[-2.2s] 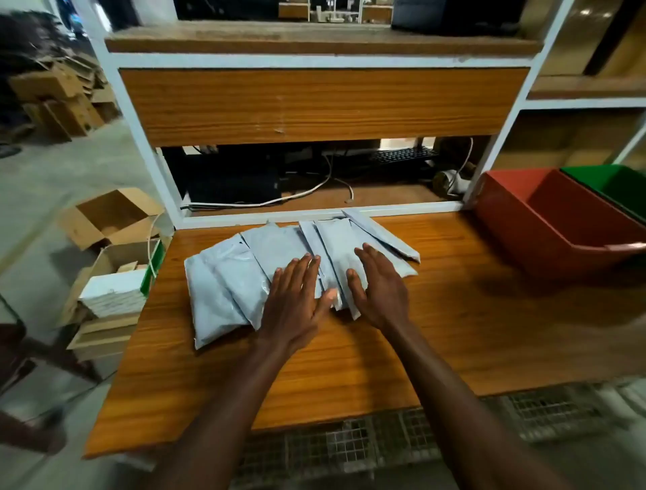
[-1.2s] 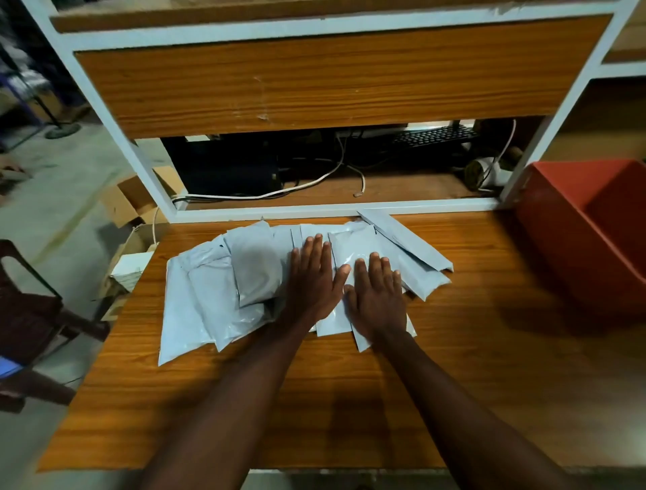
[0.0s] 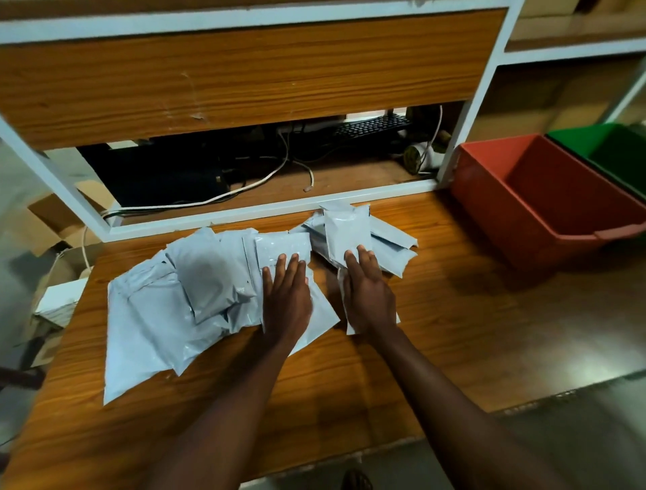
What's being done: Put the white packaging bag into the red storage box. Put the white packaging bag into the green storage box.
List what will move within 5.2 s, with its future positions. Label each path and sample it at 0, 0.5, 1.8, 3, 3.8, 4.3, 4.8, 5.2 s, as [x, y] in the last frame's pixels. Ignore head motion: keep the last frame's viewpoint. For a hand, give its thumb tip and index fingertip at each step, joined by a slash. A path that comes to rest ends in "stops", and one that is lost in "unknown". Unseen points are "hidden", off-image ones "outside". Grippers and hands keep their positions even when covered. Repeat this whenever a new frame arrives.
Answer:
white packaging bag: [295, 291] [338, 272] [497, 188] [478, 217] [479, 223] [522, 211] stops
white packaging bag: [355, 265] [430, 245] [541, 171] [517, 197] [516, 210] [530, 200] stops
left hand: [304, 281]/[301, 264] [351, 265]/[351, 241] [523, 172]/[513, 157] [520, 230]/[492, 191] [515, 224]/[490, 177] [562, 181]/[532, 154] [509, 234]/[457, 212] [385, 246]/[348, 232]
right hand: [342, 280]/[348, 256] [424, 256]/[428, 231] [541, 177]/[534, 174] [528, 220]/[513, 205] [501, 207]/[496, 180] [576, 176]/[560, 160] [546, 208]/[518, 184] [402, 225]/[388, 210]

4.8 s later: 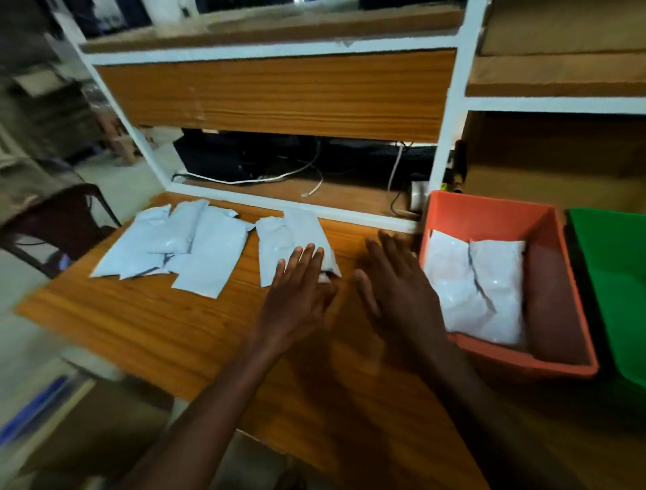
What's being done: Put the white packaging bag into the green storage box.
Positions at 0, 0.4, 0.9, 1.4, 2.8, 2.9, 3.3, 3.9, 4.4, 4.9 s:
white packaging bag: [283, 248] [283, 248] [289, 251] [290, 253] [277, 292] [280, 321] [346, 470] outside outside outside
white packaging bag: [311, 240] [311, 240] [316, 243] [329, 261] [320, 330] [326, 368] outside outside outside outside
left hand: [338, 284]/[321, 248] [274, 256]/[265, 235] [287, 255]/[291, 231] [300, 256]/[305, 229] [289, 299]/[303, 278] [295, 331]/[311, 303] outside/[389, 454] outside outside outside
right hand: [360, 271]/[372, 240] [292, 244]/[308, 229] [305, 250]/[316, 246] [311, 253]/[322, 244] [314, 336]/[329, 313] [320, 373]/[337, 345] outside outside outside outside

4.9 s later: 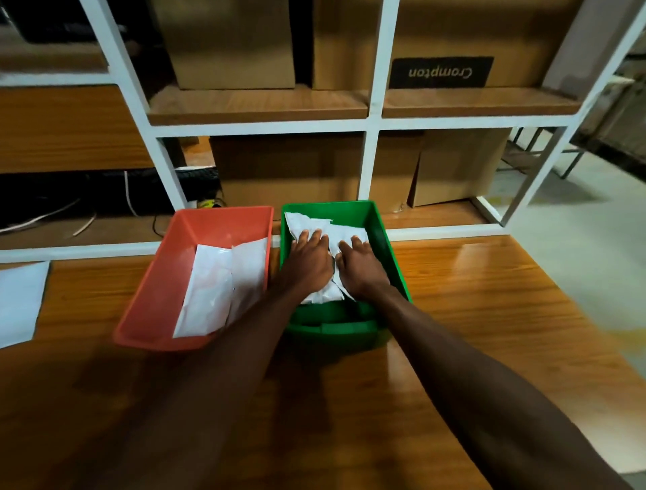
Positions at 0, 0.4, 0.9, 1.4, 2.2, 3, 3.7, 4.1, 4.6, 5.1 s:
white packaging bag: [311, 258] [314, 274] [304, 286] stops
white packaging bag: [349, 258] [351, 276] [351, 286] stops
white packaging bag: [20, 303] [20, 303] [20, 303] [20, 303] [20, 303] [20, 303] [20, 303] [35, 316] [26, 325] [35, 427]
left hand: [326, 255]/[324, 236] [335, 276]/[326, 252] [335, 250]/[328, 226] [269, 375]/[250, 338] outside outside outside outside outside outside
right hand: [340, 256]/[342, 251] [340, 275]/[348, 264] [343, 261]/[346, 244] [304, 352]/[311, 320] outside outside outside outside/[9, 311] outside/[3, 318] outside/[10, 411]

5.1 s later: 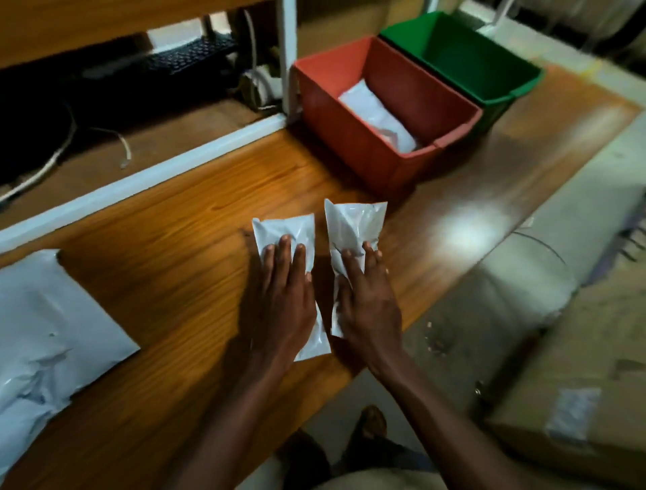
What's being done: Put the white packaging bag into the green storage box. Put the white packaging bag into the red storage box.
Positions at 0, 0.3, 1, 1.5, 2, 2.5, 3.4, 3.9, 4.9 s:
white packaging bag: [290, 285] [396, 289] [549, 237] [576, 124] [517, 47] [411, 86] [436, 84] [436, 84] hidden
white packaging bag: [354, 263] [468, 282] [615, 256] [626, 111] [552, 21] [433, 66] [433, 72] stops
left hand: [307, 277]/[299, 248] [419, 283]/[413, 250] [583, 234]/[565, 219] [602, 111]/[589, 91] [538, 27]/[521, 9] [430, 69]/[412, 64] [482, 44]/[454, 38] [552, 150]/[527, 144] [465, 419]/[430, 451]
right hand: [344, 280]/[348, 251] [461, 297]/[463, 270] [610, 259]/[611, 241] [625, 118]/[621, 104] [562, 27]/[548, 11] [437, 67]/[429, 73] [486, 49]/[472, 39] [555, 132]/[533, 117] [452, 392]/[407, 376]

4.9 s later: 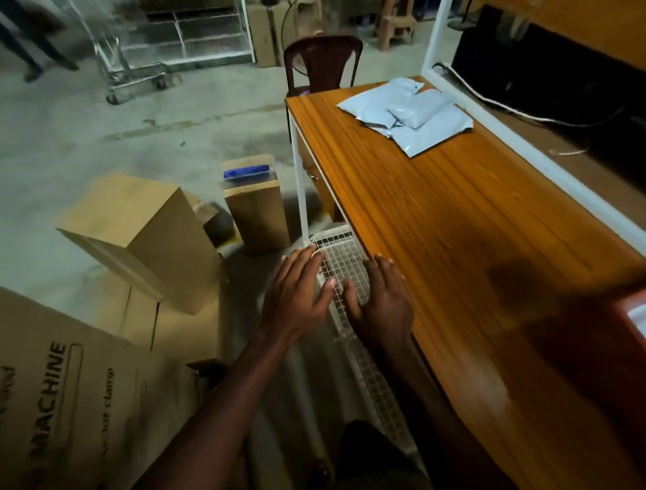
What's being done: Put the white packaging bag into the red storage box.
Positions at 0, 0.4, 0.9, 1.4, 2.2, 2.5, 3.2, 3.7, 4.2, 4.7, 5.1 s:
white packaging bag: [421, 107] [421, 107] [421, 107] [421, 107] [414, 100] [413, 97] [420, 113] [434, 145] [425, 249] [502, 348] outside
white packaging bag: [436, 130] [436, 130] [436, 130] [436, 130] [428, 128] [428, 128] [434, 145] [439, 198] [418, 321] [499, 459] outside
left hand: [330, 279]/[321, 251] [326, 181]/[320, 162] [353, 116]/[357, 103] [424, 91]/[431, 83] [427, 115]/[442, 107] [429, 111]/[444, 104] [425, 128]/[445, 124] [446, 165]/[475, 161] [431, 277]/[474, 284] [500, 386]/[575, 417] outside
right hand: [348, 281]/[366, 261] [343, 181]/[361, 174] [376, 124]/[394, 123] [433, 110]/[444, 117] [424, 115]/[441, 122] [420, 117]/[445, 116] [433, 140]/[456, 133] [438, 193]/[469, 189] [419, 315]/[459, 329] [493, 446]/outside outside

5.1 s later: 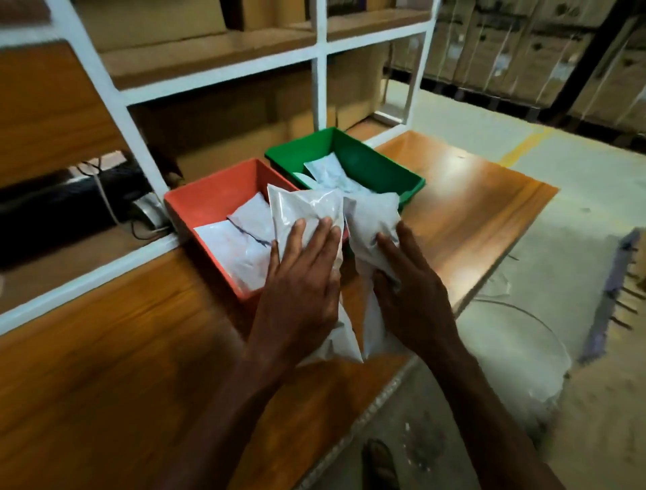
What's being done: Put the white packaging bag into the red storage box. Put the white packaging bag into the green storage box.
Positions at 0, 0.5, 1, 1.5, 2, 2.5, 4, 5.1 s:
white packaging bag: [311, 271] [260, 210] [242, 228] [241, 249] [254, 239] [254, 239] hidden hidden
white packaging bag: [376, 268] [302, 193] [273, 226] [271, 234] [282, 222] [282, 222] hidden hidden
left hand: [335, 268]/[334, 224] [265, 200]/[247, 170] [257, 223]/[246, 202] [256, 244]/[236, 227] [253, 215]/[228, 193] [258, 324]/[213, 315] unknown
right hand: [374, 274]/[380, 231] [301, 191]/[287, 163] [262, 230]/[258, 207] [260, 237]/[264, 213] [266, 196]/[260, 195] [274, 296]/[263, 276] outside outside

